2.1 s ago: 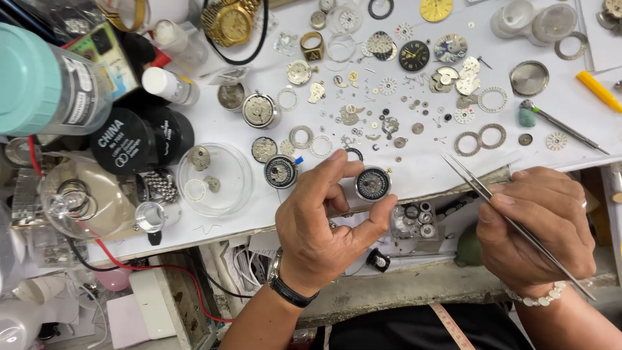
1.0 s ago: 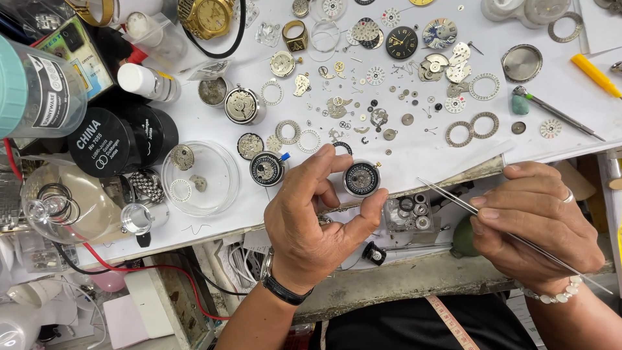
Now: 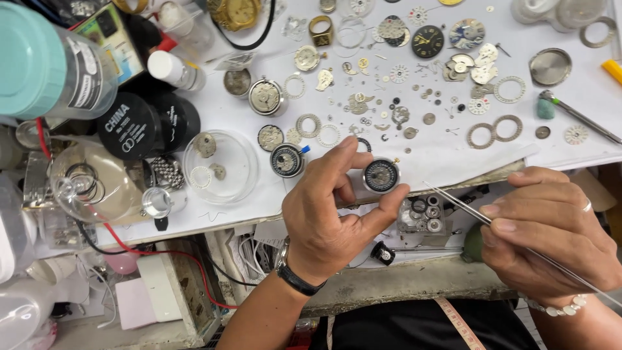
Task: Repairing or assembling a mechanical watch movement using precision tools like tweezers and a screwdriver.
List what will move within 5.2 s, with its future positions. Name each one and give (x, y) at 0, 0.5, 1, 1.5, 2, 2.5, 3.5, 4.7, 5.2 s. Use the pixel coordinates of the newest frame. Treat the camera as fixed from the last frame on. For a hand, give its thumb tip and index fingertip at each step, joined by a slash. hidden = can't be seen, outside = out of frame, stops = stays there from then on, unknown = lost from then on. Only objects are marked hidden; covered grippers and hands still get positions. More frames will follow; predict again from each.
watch movement with black date ring and gold crown in holder: (381, 176) (374, 179) (374, 179) (375, 179) (376, 180) (378, 180) (367, 189) (366, 175) (368, 175)
steel tweezers: (525, 245) (465, 247) (465, 244) (465, 244) (470, 245) (485, 213) (517, 141) stops
screwdriver with green band: (581, 118) (581, 118) (581, 118) (581, 118) (581, 118) (581, 118) (548, 163) (426, 179) (430, 178)
left hand: (401, 183)/(349, 147) (398, 186)/(347, 150) (398, 185)/(347, 149) (398, 186)/(347, 150) (400, 186)/(347, 150) (393, 192)/(339, 148) (374, 196)/(369, 183) (375, 192)/(369, 177) (377, 190)/(369, 179)
right hand: (484, 226)/(503, 227) (449, 224)/(466, 220) (448, 223)/(464, 218) (449, 223)/(463, 219) (454, 222)/(471, 220) outside (535, 168)/(546, 152) (423, 175)/(451, 160) (424, 175)/(455, 160)

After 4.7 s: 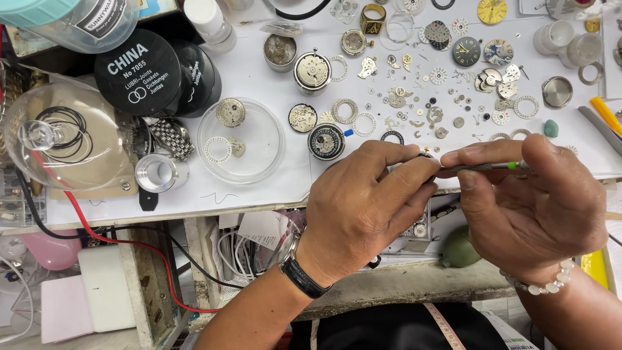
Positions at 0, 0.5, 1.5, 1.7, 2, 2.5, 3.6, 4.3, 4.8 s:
watch movement with black date ring and gold crown in holder: (424, 159) (424, 160) (423, 170) (419, 172) (420, 171) (421, 165) stops
screwdriver with green band: (486, 167) (486, 168) (488, 174) (496, 169) (501, 153) (503, 150) (497, 152) stops
left hand: (429, 178)/(430, 161) (429, 176)/(428, 163) (427, 176)/(428, 162) (429, 176)/(425, 156) (430, 175)/(424, 155) (427, 175)/(422, 146) (427, 176)/(416, 139) stops
right hand: (470, 167)/(541, 144) (468, 168)/(536, 146) (476, 169)/(556, 160) (482, 169)/(572, 142) (480, 154)/(562, 118) (480, 152)/(563, 115) (476, 156)/(553, 120) (476, 157)/(557, 120) (475, 157)/(560, 121)

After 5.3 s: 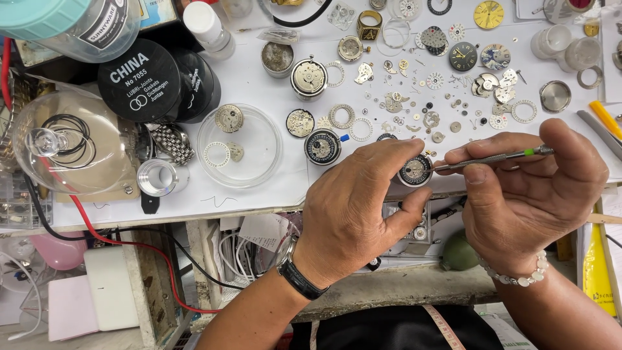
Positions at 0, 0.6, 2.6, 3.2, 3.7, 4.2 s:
watch movement with black date ring and gold crown in holder: (415, 170) (419, 169) (423, 170) (423, 170) (410, 187) (414, 185)
steel tweezers: (604, 136) (604, 136) hidden hidden (518, 215) (506, 194)
left hand: (424, 179)/(413, 147) (432, 179)/(418, 172) (441, 196)/(420, 148) (438, 195)/(416, 143) (425, 195)/(400, 145) (431, 193)/(399, 154)

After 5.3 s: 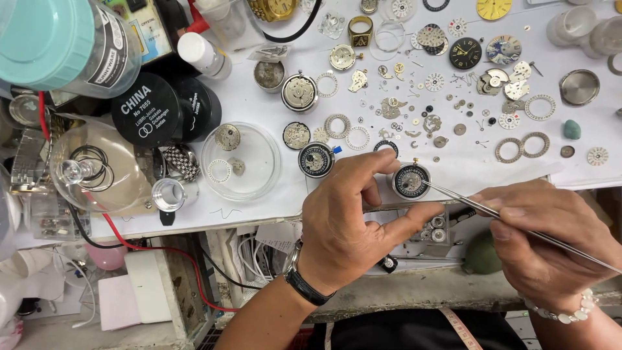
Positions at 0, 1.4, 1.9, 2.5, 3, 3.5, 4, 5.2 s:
watch movement with black date ring and gold crown in holder: (411, 182) (415, 179) (425, 181) (405, 185) (398, 180) (401, 179) (405, 177) (407, 191)
steel tweezers: (525, 228) hidden outside hidden hidden hidden hidden hidden
screwdriver with purple band: hidden outside outside (589, 179) (468, 190) (446, 203) (442, 204) (426, 196)
left hand: (435, 206)/(385, 159) (426, 200)/(389, 158) (435, 196)/(406, 157) (427, 198)/(396, 162) (416, 191)/(410, 181) (410, 188)/(408, 179) (410, 189)/(407, 182) (412, 191)/(400, 185)
right hand: (493, 217)/(508, 211) outside outside (573, 167)/(565, 173) (470, 178)/(545, 177) (453, 183)/(510, 192) (450, 181)/(504, 191) (456, 177)/(499, 158)

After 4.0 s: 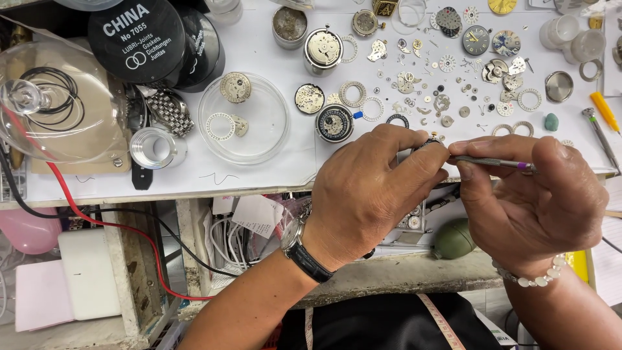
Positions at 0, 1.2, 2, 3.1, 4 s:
watch movement with black date ring and gold crown in holder: (432, 147) (436, 159) (431, 157) (439, 150) (459, 156)
screwdriver with purple band: (496, 162) (486, 151) (477, 149) hidden (598, 139)
left hand: (436, 158)/(439, 149) (441, 159)/(435, 151) (444, 162)/(434, 141) (446, 166)/(439, 120) (462, 177)/(472, 99)
right hand: (467, 156)/(557, 150) (477, 151)/(546, 122) (479, 142)/(517, 130) unknown

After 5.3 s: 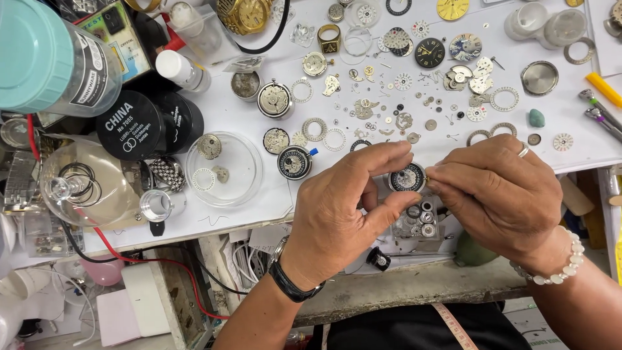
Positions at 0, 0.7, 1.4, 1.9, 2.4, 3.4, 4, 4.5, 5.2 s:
yellow-handled oiler: (605, 89) (605, 89) (605, 89) (605, 89) (605, 89) (605, 89) (605, 89) (604, 89) outside
left hand: (415, 197)/(401, 150) (415, 199)/(403, 146) (414, 198)/(402, 146) (415, 199)/(402, 148) (416, 200)/(403, 147) (415, 199)/(404, 146) (417, 201)/(400, 144) (426, 205)/(398, 141) (420, 200)/(406, 147)
right hand: (431, 177)/(434, 173) (431, 180)/(435, 172) (429, 172)/(433, 173) (432, 180)/(433, 169) (431, 178)/(436, 169) (435, 180)/(435, 172) (621, 120)/outside outside outside

